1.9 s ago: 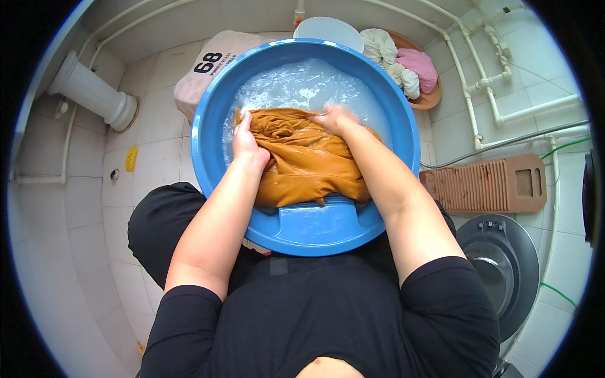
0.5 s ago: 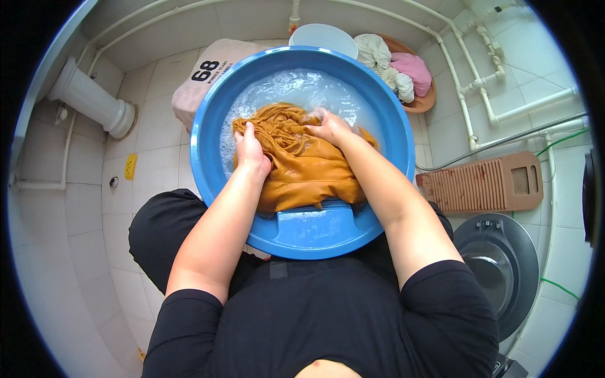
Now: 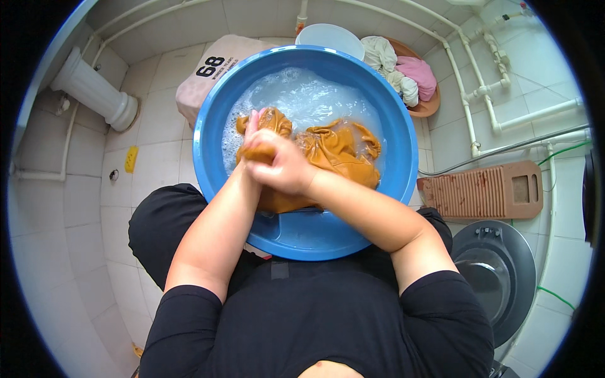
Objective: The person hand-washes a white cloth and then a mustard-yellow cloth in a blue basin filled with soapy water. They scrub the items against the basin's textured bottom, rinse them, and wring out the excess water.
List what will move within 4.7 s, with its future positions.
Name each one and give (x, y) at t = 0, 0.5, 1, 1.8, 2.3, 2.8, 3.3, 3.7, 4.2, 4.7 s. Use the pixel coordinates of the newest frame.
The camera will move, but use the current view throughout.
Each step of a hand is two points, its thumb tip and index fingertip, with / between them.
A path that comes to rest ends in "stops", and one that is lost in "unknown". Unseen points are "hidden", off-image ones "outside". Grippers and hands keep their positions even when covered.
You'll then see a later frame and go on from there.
mustard-yellow cloth: (317, 156) (322, 158) (301, 157) (312, 110) (302, 138) (296, 146) (300, 147) (301, 164) (303, 173) (304, 163)
left hand: (253, 122)/(269, 114) (267, 122)/(282, 124) (248, 121)/(226, 111) (222, 94)/(218, 86) (282, 155)/(287, 132) (303, 137)/(292, 118) (293, 127)/(290, 124) (299, 140)/(302, 147) (307, 168)/(307, 155) (305, 158)/(301, 149)
right hand: (255, 164)/(254, 147) (263, 149)/(264, 141) (342, 132)/(356, 120) (418, 47)/(413, 42) (356, 126)/(363, 112) (321, 133)/(328, 119) (321, 122)/(323, 114) (329, 131)/(321, 136) (316, 191)/(320, 174) (319, 179)/(325, 163)

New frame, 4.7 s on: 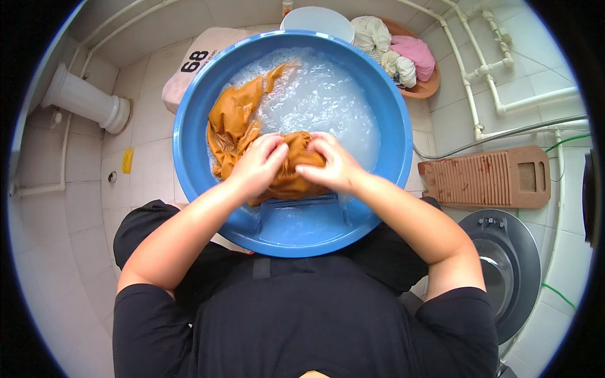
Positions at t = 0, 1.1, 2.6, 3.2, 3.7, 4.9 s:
mustard-yellow cloth: (284, 156) (285, 156) (275, 156) (267, 128) (269, 101) (270, 118)
left hand: (284, 151)/(281, 141) (285, 134)/(275, 132) (273, 144)/(263, 130) (213, 83)/(220, 84) (308, 146)/(292, 109) (266, 173)/(257, 148)
right hand: (300, 172)/(307, 154) (299, 137)/(308, 133) (323, 129)/(313, 133) (378, 89)/(360, 88) (390, 104)/(372, 104) (320, 149)/(325, 127)

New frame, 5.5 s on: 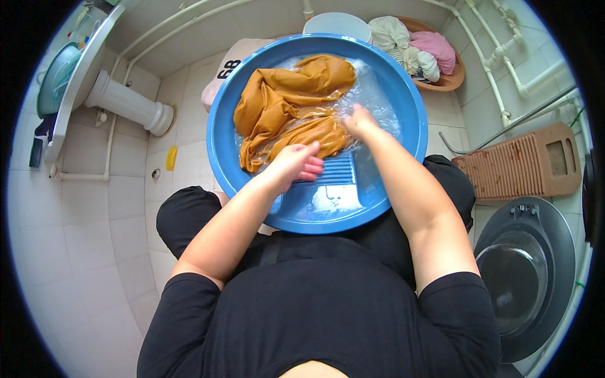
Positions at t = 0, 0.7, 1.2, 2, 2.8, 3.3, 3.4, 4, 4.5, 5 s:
mustard-yellow cloth: (288, 106) (295, 116) (300, 114) (312, 94) (300, 107) (313, 102) (311, 103) (296, 102) (309, 103) (292, 102)
left hand: (315, 143)/(317, 152) (300, 120)/(321, 119) (274, 158)/(269, 147) (276, 54)/(295, 47) (278, 123)/(271, 118) (312, 135)/(323, 140) (309, 129)/(322, 136) (303, 116)/(315, 116) (299, 118)/(313, 116) (296, 117)/(314, 117)
right hand: (342, 117)/(352, 109) (318, 110)/(326, 114) (332, 117)/(338, 117) (317, 96)/(314, 87) (349, 132)/(350, 114) (368, 139)/(372, 136) (363, 133)/(367, 131) (301, 125)/(310, 129) (351, 120)/(362, 117) (283, 145)/(290, 143)

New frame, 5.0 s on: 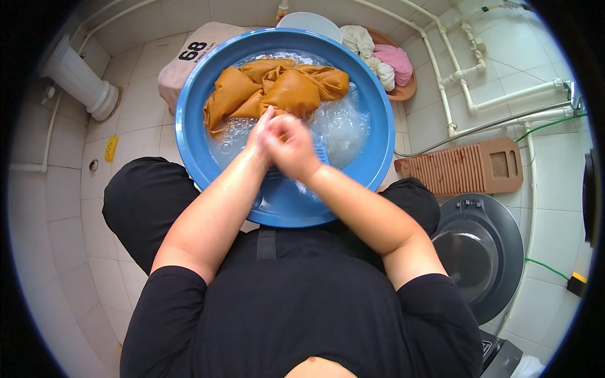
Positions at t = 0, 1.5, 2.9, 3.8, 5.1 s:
mustard-yellow cloth: (276, 93) (279, 92) (280, 106) (269, 98) (275, 96)
left hand: (271, 108)/(289, 111) (261, 111)/(286, 114) (226, 88)/(273, 77) (264, 100)/(286, 105) (258, 102)/(276, 98)
right hand: (265, 135)/(273, 134) (242, 161)/(252, 157) (340, 130)/(322, 122) (272, 148)/(272, 124) (314, 113)/(323, 117)

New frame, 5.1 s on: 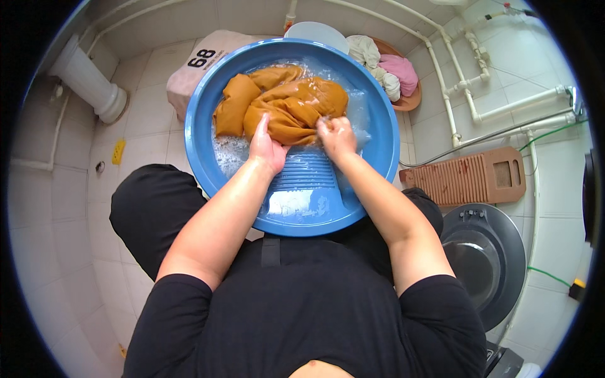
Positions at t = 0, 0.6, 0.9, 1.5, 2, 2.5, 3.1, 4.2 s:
mustard-yellow cloth: (282, 107) (284, 105) (287, 106) (290, 124) (284, 127) (281, 129) (270, 120) (260, 119)
left hand: (265, 112)/(282, 109) (277, 124)/(296, 124) (283, 123)/(299, 125) (327, 145)/(336, 153) (286, 118)/(310, 120) (311, 137)/(329, 147) (251, 105)/(266, 100) (265, 120)/(283, 118)
right hand: (320, 125)/(329, 128) (284, 132)/(289, 134) (293, 126)/(299, 131) (321, 110)/(323, 100) (337, 137)/(331, 147) (280, 75)/(272, 84) (326, 130)/(328, 121) (270, 139)/(276, 130)

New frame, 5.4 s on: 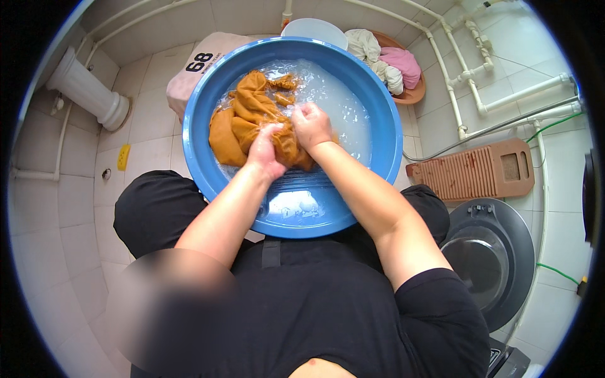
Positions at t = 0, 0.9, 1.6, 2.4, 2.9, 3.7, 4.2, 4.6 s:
left hand: (282, 123)/(295, 121) (274, 121)/(275, 126) (272, 124)/(279, 129) (271, 111)/(292, 116) (268, 126)/(284, 122) (268, 117)/(291, 118) (270, 124)/(285, 119) (280, 123)/(294, 124)
right hand: (294, 107)/(297, 115) (322, 118)/(319, 108) (331, 118)/(342, 104) (266, 177)/(260, 174) (264, 149)/(271, 154) (276, 156)/(269, 146) (253, 156)/(262, 160) (321, 119)/(334, 120)

